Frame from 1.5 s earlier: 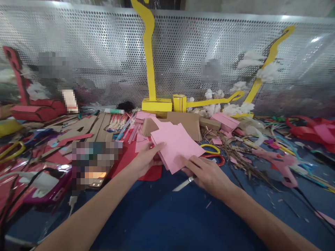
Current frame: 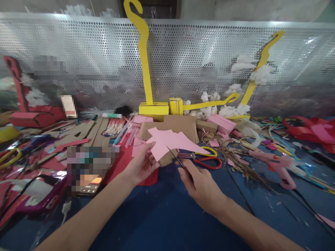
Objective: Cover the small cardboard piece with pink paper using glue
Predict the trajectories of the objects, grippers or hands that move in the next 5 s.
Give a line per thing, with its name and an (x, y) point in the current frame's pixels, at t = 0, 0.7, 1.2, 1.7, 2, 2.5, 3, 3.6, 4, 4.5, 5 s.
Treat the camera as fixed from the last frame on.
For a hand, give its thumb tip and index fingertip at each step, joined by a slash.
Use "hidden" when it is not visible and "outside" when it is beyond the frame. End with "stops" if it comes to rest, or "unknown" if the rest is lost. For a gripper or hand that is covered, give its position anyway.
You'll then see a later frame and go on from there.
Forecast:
large pink paper sheet: (172, 142) (172, 144) (171, 143) (168, 149) (168, 148) (167, 147) (164, 145) (168, 148) (168, 147) (167, 146) (170, 144)
small brown cardboard piece: (166, 159) (169, 164) (169, 161) (173, 166) (173, 165) hidden hidden hidden hidden hidden hidden
metal craft knife: (181, 165) (182, 163) (183, 164) (183, 162) (183, 162) (187, 165) (182, 159) (180, 160) (180, 167) (175, 174) (180, 164)
left hand: (156, 144)/(161, 143) (157, 146)/(162, 145) (156, 145)/(160, 144) (160, 147)/(162, 147) (157, 144)/(160, 144) (156, 141)/(157, 140) (161, 144)/(156, 133) (164, 148)/(159, 136) (166, 149)/(161, 138) (166, 148)/(162, 140) (163, 147)/(159, 138)
right hand: (181, 169)/(177, 169) (181, 168)/(178, 170) (182, 168)/(178, 169) (183, 167)/(180, 168) (183, 168)/(180, 170) (185, 170)/(181, 170) (185, 164)/(180, 163) (184, 167)/(181, 166) (180, 171)/(173, 157) (176, 176)/(171, 156) (181, 168)/(174, 158)

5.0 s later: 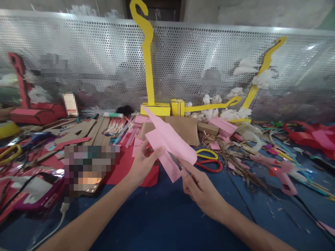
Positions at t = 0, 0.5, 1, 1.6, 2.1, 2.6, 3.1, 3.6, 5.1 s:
large pink paper sheet: (172, 146) (170, 148) (171, 146) (170, 146) (168, 145) (168, 145) (165, 144) (162, 142) (196, 140)
metal craft knife: (181, 166) (182, 165) (181, 165) (179, 163) (178, 163) (178, 165) (177, 166) hidden (206, 177)
left hand: (164, 148)/(160, 139) (166, 150)/(160, 137) (167, 150)/(162, 138) (167, 150)/(160, 136) (163, 148)/(157, 134) (162, 147)/(156, 133) (160, 145)/(154, 133) (156, 141)/(151, 133) (162, 144)/(161, 139)
right hand: (182, 171)/(175, 160) (184, 171)/(177, 169) (185, 172)/(180, 174) (185, 173)/(179, 163) (185, 175)/(179, 165) (186, 176)/(180, 166) (186, 178)/(180, 168) (186, 178)/(181, 168) (202, 148)/(213, 166)

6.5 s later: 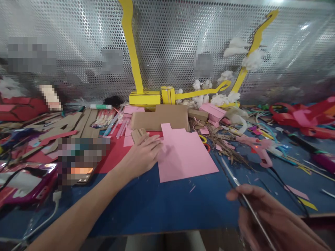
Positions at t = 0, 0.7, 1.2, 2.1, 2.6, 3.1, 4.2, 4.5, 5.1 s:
large pink paper sheet: (183, 155) (185, 155) (189, 164) (188, 170) (188, 170) (188, 170) (186, 181) (186, 171) (189, 180)
metal craft knife: (245, 200) (249, 190) (239, 178) (202, 182) (202, 179) (199, 199) (238, 195) (242, 189) (191, 154)
left hand: (159, 153)/(163, 146) (166, 149)/(162, 142) (162, 151)/(166, 151) (204, 192)/(198, 211) (192, 179)/(191, 188) (191, 163)/(195, 154) (165, 163)/(168, 161) (165, 158)/(166, 157) (160, 172)/(163, 169)
right hand: (254, 203)/(235, 195) (240, 194)/(229, 196) (238, 176)/(233, 184) (202, 178)/(200, 188) (197, 182)/(195, 192) (195, 187)/(200, 210) (225, 189)/(232, 197) (220, 176)/(220, 182) (178, 153)/(182, 155)

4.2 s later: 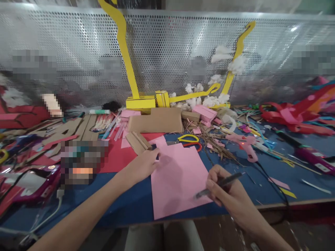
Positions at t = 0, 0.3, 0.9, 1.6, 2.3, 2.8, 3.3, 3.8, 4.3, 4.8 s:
large pink paper sheet: (178, 178) (178, 168) (175, 168) stops
metal craft knife: (219, 185) (222, 179) (181, 152) (177, 163) (176, 165) (179, 166) (183, 170) (186, 173) (188, 175) (189, 176)
left hand: (158, 162)/(162, 160) (158, 157)/(159, 156) (154, 169)/(158, 167) (152, 170)/(163, 162) stops
right hand: (208, 180)/(216, 187) (204, 169)/(205, 175) (171, 152)/(174, 154) (166, 158)/(169, 163) (167, 160)/(169, 164) (169, 162)/(170, 166) (174, 166)/(174, 168) (176, 170)/(176, 171) (177, 172)/(179, 174) (179, 175)/(180, 174)

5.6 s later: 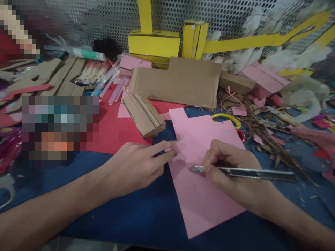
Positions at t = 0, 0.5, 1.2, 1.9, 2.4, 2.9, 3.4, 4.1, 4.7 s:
large pink paper sheet: (207, 176) (207, 176) (207, 176) (223, 159) (228, 183) (228, 183) (232, 180) (260, 212) (261, 220)
metal craft knife: (242, 173) (250, 212) (252, 193) (247, 184) (256, 181) (261, 182) (263, 181) (256, 167) (253, 165)
pink paper strip: hidden hidden hidden (178, 171) (176, 171) (176, 171) (177, 168) (183, 185) (174, 191)
left hand: (160, 159)/(174, 152) (179, 191)/(193, 166) (182, 155)/(181, 146) (170, 145)/(159, 157) (190, 231)/(193, 197) (192, 229)/(196, 211) (194, 203)/(196, 198) (189, 229)/(195, 203) (170, 236)/(183, 210)
right hand: (205, 166)/(214, 171) (216, 210)/(220, 207) (238, 197)/(233, 192) (241, 180)/(232, 179) (247, 172)/(235, 175) (251, 174)/(236, 178) (255, 171)/(239, 177) (249, 156)/(230, 158) (244, 153)/(227, 159)

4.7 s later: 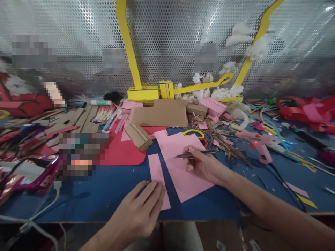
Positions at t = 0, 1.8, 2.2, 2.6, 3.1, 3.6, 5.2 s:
small brown cardboard piece: (138, 136) (150, 147) (148, 147) (145, 148) (144, 145) (158, 136) (166, 166)
metal craft knife: (196, 154) (171, 165) (168, 165) (166, 167) (167, 169) (167, 170) hidden
pink paper strip: (158, 178) (164, 138) (156, 145) (156, 145) (156, 147) (153, 148) (158, 167)
left hand: (156, 202)/(165, 190) (148, 142)/(143, 133) (151, 141)/(145, 135) (151, 135)/(153, 135) (142, 127)/(153, 126) (153, 137)/(153, 127) (166, 154)/(165, 134)
right hand: (189, 148)/(186, 154) (168, 136)/(171, 142) (159, 141)/(166, 148) (160, 141)/(164, 147) (158, 143)/(164, 152) (158, 147)/(163, 152) (168, 136)/(162, 134)

